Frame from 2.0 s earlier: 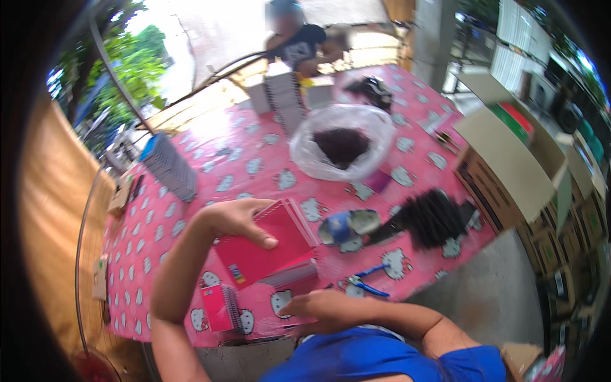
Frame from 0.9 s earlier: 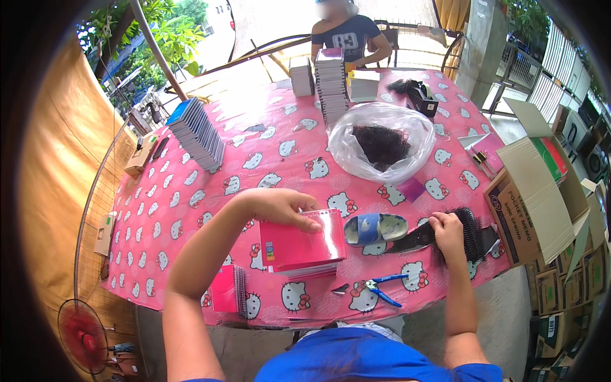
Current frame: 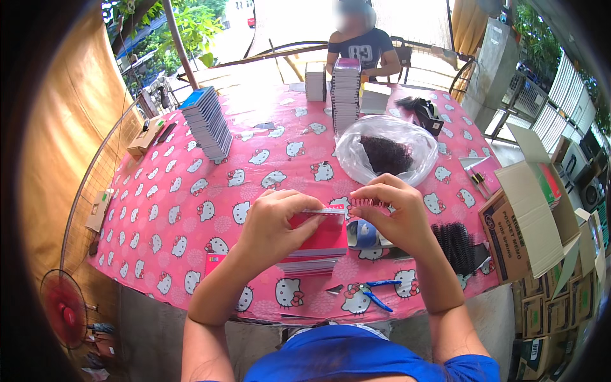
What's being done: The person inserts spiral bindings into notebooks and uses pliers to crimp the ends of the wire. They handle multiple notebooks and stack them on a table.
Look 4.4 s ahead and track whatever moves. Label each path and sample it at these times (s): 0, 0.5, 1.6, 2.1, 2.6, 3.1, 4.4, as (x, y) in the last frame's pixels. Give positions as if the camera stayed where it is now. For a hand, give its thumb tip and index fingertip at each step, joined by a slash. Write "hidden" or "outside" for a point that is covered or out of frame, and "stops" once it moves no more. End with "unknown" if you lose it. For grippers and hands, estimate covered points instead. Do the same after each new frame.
pink notebook: (310, 222) (305, 221) (323, 222) (319, 225) (321, 222) (321, 221) (309, 221)
black spiral coil: (374, 202) (361, 208) hidden (392, 221) (366, 211) (325, 204) (311, 202)
blue slide sandal: (368, 235) (368, 235) (368, 235) (403, 170) (391, 173) (321, 169) hidden
left hand: (319, 216)/(317, 207) (321, 219)/(319, 209) (327, 225)/(317, 213) (326, 225)/(309, 213) (327, 220)/(307, 192) (285, 216)/(273, 195) (294, 214)/(288, 199)
right hand: (355, 212)/(354, 197) (342, 220)/(346, 198) (404, 184)/(406, 181) (381, 200)/(382, 186) (366, 191)/(352, 174) (347, 185)/(332, 165) (308, 244)/(312, 186)

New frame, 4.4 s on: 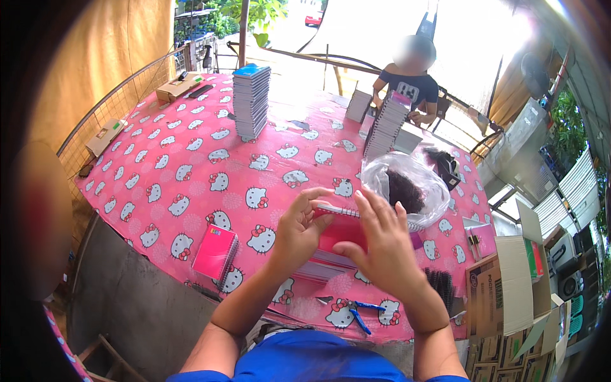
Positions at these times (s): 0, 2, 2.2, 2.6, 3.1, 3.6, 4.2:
pink notebook: (338, 227) (332, 226) (348, 226) (337, 228) (338, 233) (214, 250) (214, 250)
black spiral coil: (344, 211) (329, 210) (351, 211) (361, 236) (359, 245) (227, 258) (227, 258)
blue-handled pliers: (358, 312) (358, 312) (358, 312) (366, 306) (353, 290) (340, 309) (344, 312)
left hand: (331, 217)/(332, 201) (324, 222)/(322, 202) (331, 219)/(326, 204) (349, 264)/(347, 260) (339, 266)/(340, 263) (190, 255)/(189, 261) (190, 254)/(185, 253)
right hand: (340, 248)/(363, 198) (331, 238)/(340, 208) (378, 278)/(388, 267) (361, 317)/(370, 302) (366, 293)/(353, 289) (346, 321)/(353, 306) (413, 286)/(426, 282)

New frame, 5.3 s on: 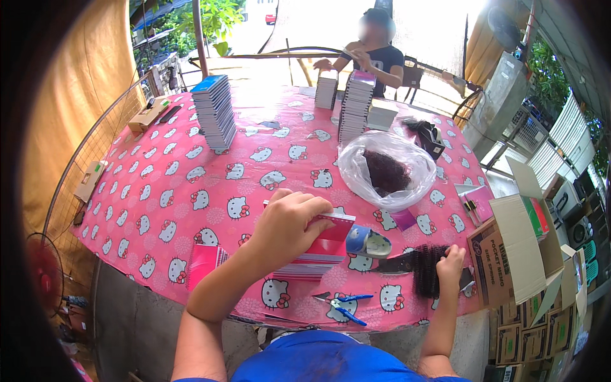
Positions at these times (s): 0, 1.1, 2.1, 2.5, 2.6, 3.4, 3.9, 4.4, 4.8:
black spiral coil: hidden (375, 221) (365, 218) (367, 218) (357, 217) (362, 216) (359, 218) stops
right hand: (441, 256)/(448, 252) (358, 228)/(360, 213) (351, 221)/(358, 208) (349, 211)/(355, 205) (348, 217)/(354, 206) (353, 218)/(351, 204) (349, 224)/(351, 209) (343, 227)/(346, 212) (348, 225)/(355, 211)

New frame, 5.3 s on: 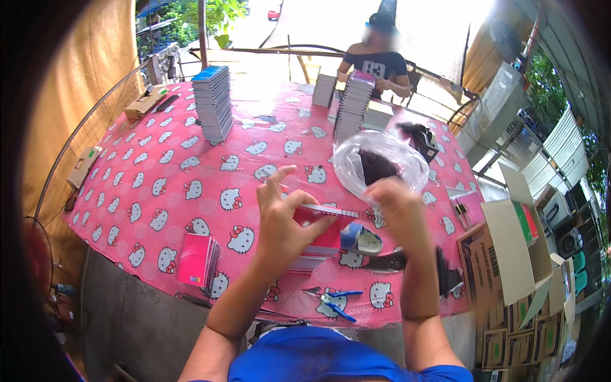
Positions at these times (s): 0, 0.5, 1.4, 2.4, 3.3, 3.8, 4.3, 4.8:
pink notebook: (317, 219) (319, 223) (305, 231) (280, 225) (300, 236) (207, 244) (186, 262) (199, 257)
black spiral coil: (368, 218) (382, 228) (311, 215) (299, 231) (318, 242) (181, 255) (209, 262) (212, 263)
blue slide sandal: (361, 239) (358, 206) (332, 176) (358, 242) stops
blue-handled pliers: (333, 301) (333, 301) (333, 301) (334, 302) (338, 281) (332, 286) (329, 296) (329, 296)
left hand: (329, 218)/(313, 206) (327, 219)/(310, 205) (289, 212)/(279, 186) (310, 254)/(305, 249) (312, 260)/(307, 253) (219, 239)/(207, 230) (212, 241)/(218, 230) (205, 244)/(195, 216)
right hand: (377, 191)/(377, 185) (367, 222)/(373, 211) (349, 194)/(348, 172) (337, 309)/(344, 288) (335, 291)/(345, 265) (325, 297)/(330, 279) (440, 245)/(452, 243) (444, 255)/(450, 257)

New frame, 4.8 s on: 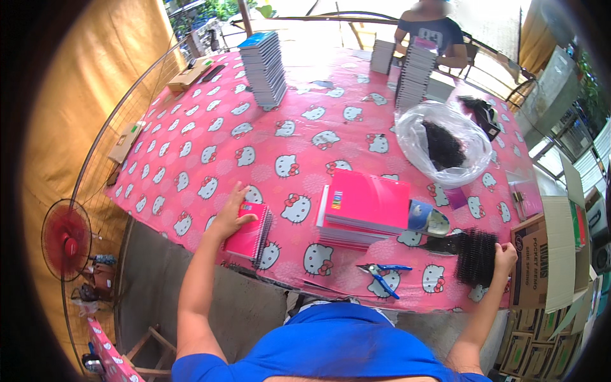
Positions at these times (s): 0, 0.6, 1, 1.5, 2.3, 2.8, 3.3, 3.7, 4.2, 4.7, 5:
pink notebook: (368, 200) (367, 199) (387, 192) (385, 194) (382, 191) (382, 194) (383, 199) (383, 197) (386, 196) (377, 195) (383, 193)
black spiral coil: hidden (452, 211) (444, 195) (431, 192) (415, 189) (429, 192) (434, 198) (449, 209) (421, 195) (398, 188) (390, 176)
blue slide sandal: (428, 220) (428, 220) (428, 220) (428, 220) (428, 220) (428, 220) (422, 214) (433, 157) (463, 145) (401, 153) (395, 146)
left hand: (257, 212)/(247, 183) (385, 180)/(381, 172) (395, 194)/(398, 177) (399, 192)/(396, 177) (398, 193)/(392, 180) (399, 193)/(393, 177) (383, 194)/(369, 175) (390, 196)/(372, 179) (384, 193)/(372, 169) (349, 181)/(340, 153) (347, 183)/(342, 158)
right hand: (497, 244)/(502, 247) (439, 213)/(442, 198) (429, 201)/(433, 183) (423, 194)/(431, 183) (415, 193)/(421, 179) (421, 192)/(421, 178) (421, 233)/(433, 217) (445, 176)/(446, 160) (439, 174)/(433, 146) (415, 167)/(411, 142) (413, 163)/(410, 139)

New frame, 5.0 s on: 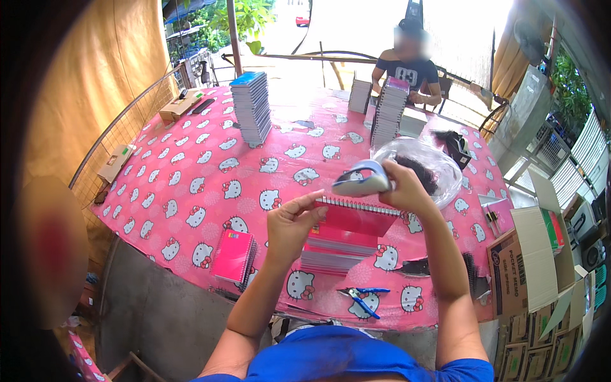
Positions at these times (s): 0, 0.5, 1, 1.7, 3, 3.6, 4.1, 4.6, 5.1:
pink notebook: (353, 219) (338, 189) (339, 220) (338, 228) (234, 256) (229, 254) stops
pink notebook: hidden (314, 222) (314, 222) (314, 222) (314, 222) (348, 225) (339, 214) (354, 223) (350, 221)
black spiral coil: (359, 205) (349, 185) (357, 226) (360, 239) (221, 247) hidden hidden hidden hidden
blue slide sandal: (363, 180) (392, 260) stops
left hand: (322, 212)/(317, 191) (334, 216)/(322, 206) (349, 251)/(339, 247) (347, 257)/(345, 253) (199, 269)/(217, 260) (280, 212)/(272, 193) (351, 214)/(350, 187) (366, 211)/(364, 204) (365, 216)/(363, 205)
right hand: (380, 194)/(377, 173) (386, 281)/(402, 258) (355, 305)/(366, 282) (376, 283)/(362, 279) (252, 225)/(251, 230) (379, 225)/(389, 216) (355, 221)/(367, 209) (455, 260)/(462, 261) (412, 229)/(410, 218)

